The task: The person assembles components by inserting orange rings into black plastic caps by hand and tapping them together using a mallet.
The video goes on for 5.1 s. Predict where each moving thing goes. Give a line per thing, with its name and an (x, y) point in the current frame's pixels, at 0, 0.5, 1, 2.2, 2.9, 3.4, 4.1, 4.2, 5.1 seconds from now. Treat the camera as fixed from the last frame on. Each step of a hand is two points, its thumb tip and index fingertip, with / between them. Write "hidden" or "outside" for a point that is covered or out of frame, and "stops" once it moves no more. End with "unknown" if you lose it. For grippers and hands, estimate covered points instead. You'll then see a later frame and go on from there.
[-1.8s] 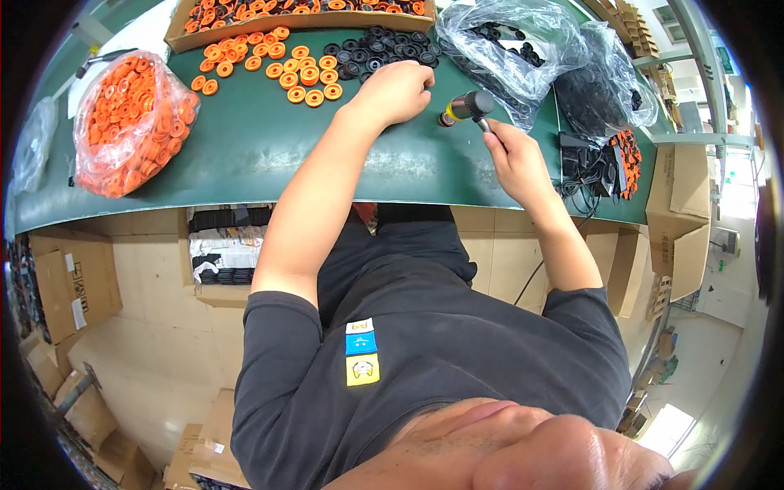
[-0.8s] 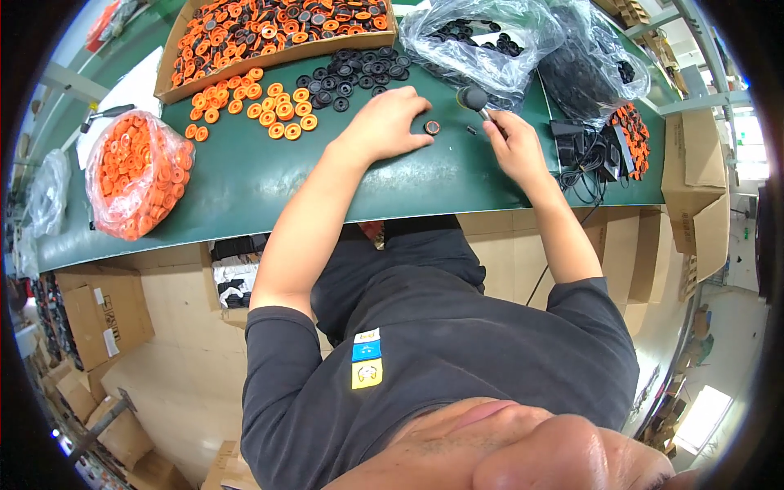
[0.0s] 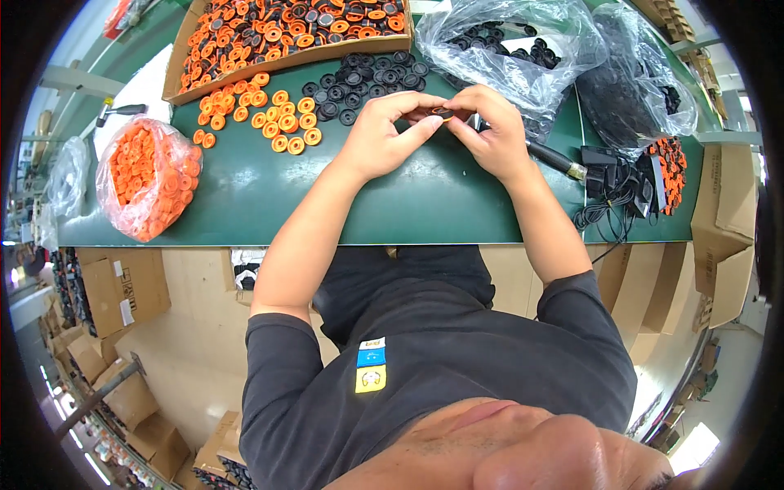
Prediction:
assembled black and orange cap: (442, 113) (438, 120) (436, 112) (435, 111) (440, 109) (462, 105) (341, 22) (332, 19) hidden
left hand: (434, 127)/(441, 104) (432, 125)/(438, 108) (428, 123)/(433, 95) (433, 116)/(437, 99) (433, 123)/(433, 83) (441, 129)/(437, 88) (355, 34)/(347, 14) (343, 27)/(334, 6) (291, 140)/(286, 131)
right hand: (447, 121)/(449, 105) (447, 128)/(450, 108) (445, 125)/(442, 103) (445, 122)/(443, 108) (447, 122)/(443, 96) (477, 97)/(452, 99) (445, 120)/(436, 106) (442, 121)/(434, 109) (492, 58)/(488, 47)

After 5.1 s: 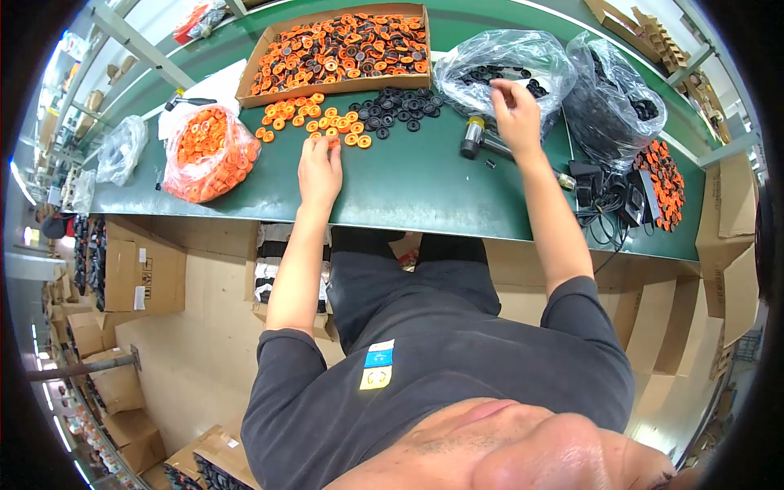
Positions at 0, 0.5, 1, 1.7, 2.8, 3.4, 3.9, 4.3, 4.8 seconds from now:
orange ring: hidden (334, 136) (429, 119) (446, 128) (452, 131) (450, 134) (451, 135) (448, 135) (450, 126)
black plastic cap: hidden hidden (470, 96) (459, 125) (458, 129) (455, 134) (454, 135) (449, 136) (448, 129)
left hand: (337, 148)/(334, 141) (326, 138)/(328, 137) (426, 113)/(429, 112) (446, 132)/(451, 115) (447, 132)/(455, 119) (446, 138)/(456, 123) (447, 138)/(454, 125) (443, 131)/(450, 123) (441, 130)/(446, 118)
right hand: (493, 93)/(491, 84) (492, 95)/(495, 89) (469, 97)/(468, 89) (457, 134)/(461, 112) (453, 138)/(457, 116) (452, 141)/(456, 121) (452, 142)/(458, 123) (445, 142)/(451, 123) (449, 134)/(449, 126)

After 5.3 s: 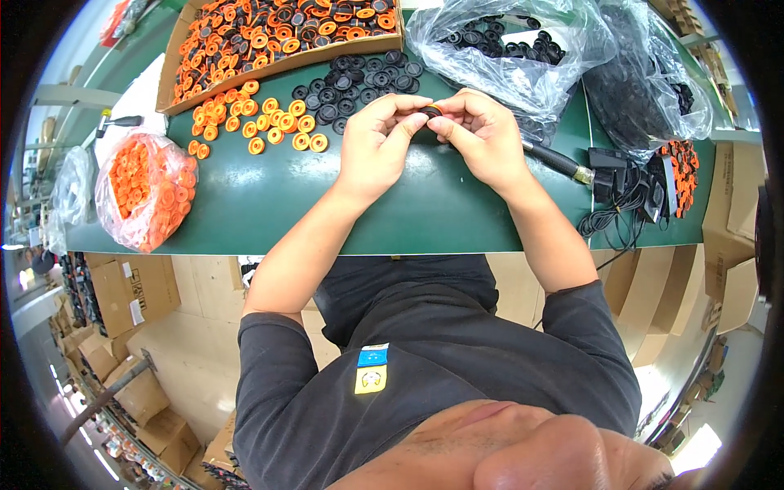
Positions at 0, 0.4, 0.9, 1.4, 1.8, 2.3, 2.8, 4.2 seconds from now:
black and yellow mallet: (528, 146) (528, 146) (506, 136) (467, 180) (466, 187) (464, 178) (472, 183) (502, 136)
orange ring: (431, 110) (434, 166) (438, 157) hidden hidden hidden hidden (433, 149)
black plastic cap: (430, 114) (433, 164) (438, 155) hidden hidden hidden hidden (433, 146)
left hand: (420, 118)/(427, 102) (433, 159)/(438, 157) (429, 118)/(432, 110) (429, 113)/(435, 107) (432, 111)/(436, 104) (429, 111)/(433, 105) (429, 110)/(433, 102) (421, 156)/(431, 131)
right hand: (430, 124)/(429, 112) (478, 80)/(479, 73) (517, 136)/(528, 129) (498, 180)/(500, 173) (496, 191)/(495, 178) (493, 184)/(491, 170) (495, 190)/(492, 177) (514, 147)/(514, 131)

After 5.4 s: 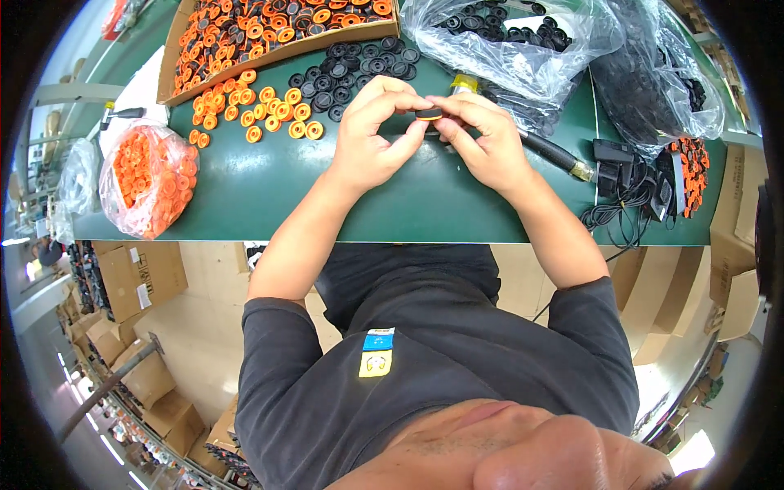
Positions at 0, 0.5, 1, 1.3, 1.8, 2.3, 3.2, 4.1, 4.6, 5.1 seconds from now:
orange ring: (429, 116) (425, 129) (433, 120) (428, 108) outside hidden hidden hidden hidden hidden
black plastic cap: (429, 113) (425, 125) (433, 120) (427, 104) outside hidden hidden hidden hidden hidden
orange ring: hidden hidden hidden hidden hidden (304, 106) (416, 79) (423, 88) stops
black plastic cap: hidden hidden hidden hidden (366, 132) (366, 132) (366, 132) (412, 90) (419, 89) (418, 85)
left hand: (422, 125)/(426, 105) (426, 133)/(426, 91) (425, 126)/(416, 77) (422, 115)/(428, 100) outside (331, 127)/(318, 120) (413, 80)/(417, 70) (424, 98)/(428, 75) (421, 98)/(424, 79) (421, 97)/(426, 73)
right hand: (435, 129)/(430, 105) (438, 121)/(416, 106) (440, 138)/(423, 82) (437, 129)/(443, 74) (441, 123)/(427, 112) (403, 130)/(394, 116) (443, 101)/(429, 93) (437, 103)/(434, 76) (434, 106)/(428, 76) (438, 101)/(433, 69)

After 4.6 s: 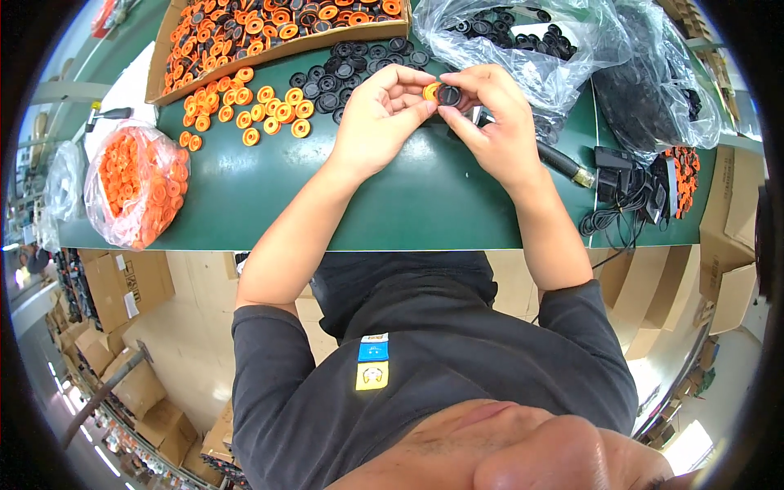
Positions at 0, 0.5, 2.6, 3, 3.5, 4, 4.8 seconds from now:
black and yellow mallet: (541, 151) (541, 151) (541, 151) (541, 151) (541, 151) (541, 151) (481, 182)
orange ring: (432, 92) (433, 89) (433, 83) (436, 88) (437, 99) (435, 153) hidden
black plastic cap: (448, 94) (448, 89) (436, 90) (436, 95) (438, 102) (433, 155) hidden
left hand: (433, 101)/(435, 81) (432, 100)/(437, 75) (425, 97)/(429, 73) (426, 101)/(435, 82) (430, 98)/(432, 77) (433, 149)/(437, 138) (421, 82)/(422, 73)
right hand: (446, 110)/(443, 78) (450, 105)/(447, 71) (436, 108)/(442, 79) (439, 105)/(441, 86) (447, 91)/(435, 87) (486, 83)/(489, 78) (515, 195)/(512, 191)

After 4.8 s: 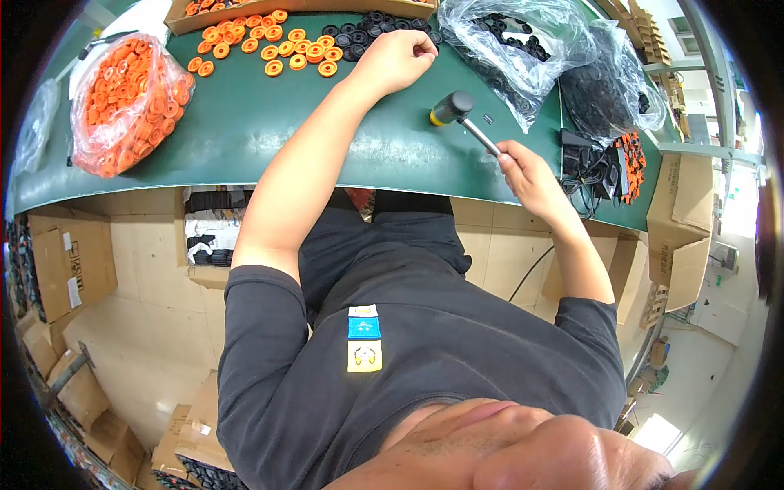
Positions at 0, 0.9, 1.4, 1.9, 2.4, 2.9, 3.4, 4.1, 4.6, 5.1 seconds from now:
black and yellow mallet: (480, 136) (486, 136) (482, 145) (478, 134) (501, 115) (538, 130) stops
orange ring: hidden hidden (433, 121) (433, 115) (433, 109) (443, 67) (455, 80) (420, 43) hidden hidden
black plastic cap: hidden hidden (433, 119) (433, 113) (433, 106) (443, 69) (458, 80) (417, 43) hidden hidden
left hand: (430, 59)/(429, 54) (430, 61)/(429, 57) (428, 62)/(427, 58) (424, 63)/(426, 58) (432, 116)/(434, 97) (440, 73)/(445, 57) (458, 90)/(466, 63) (429, 54)/(430, 33) outside outside
right hand: (501, 156)/(496, 156) (502, 165)/(494, 160) (500, 167)/(490, 159) (494, 156)/(483, 149) (510, 136)/(510, 125) (448, 81)/(455, 62) (476, 71)/(451, 82) (466, 85)/(447, 91) (633, 288)/(617, 308) (644, 307)/(626, 329)

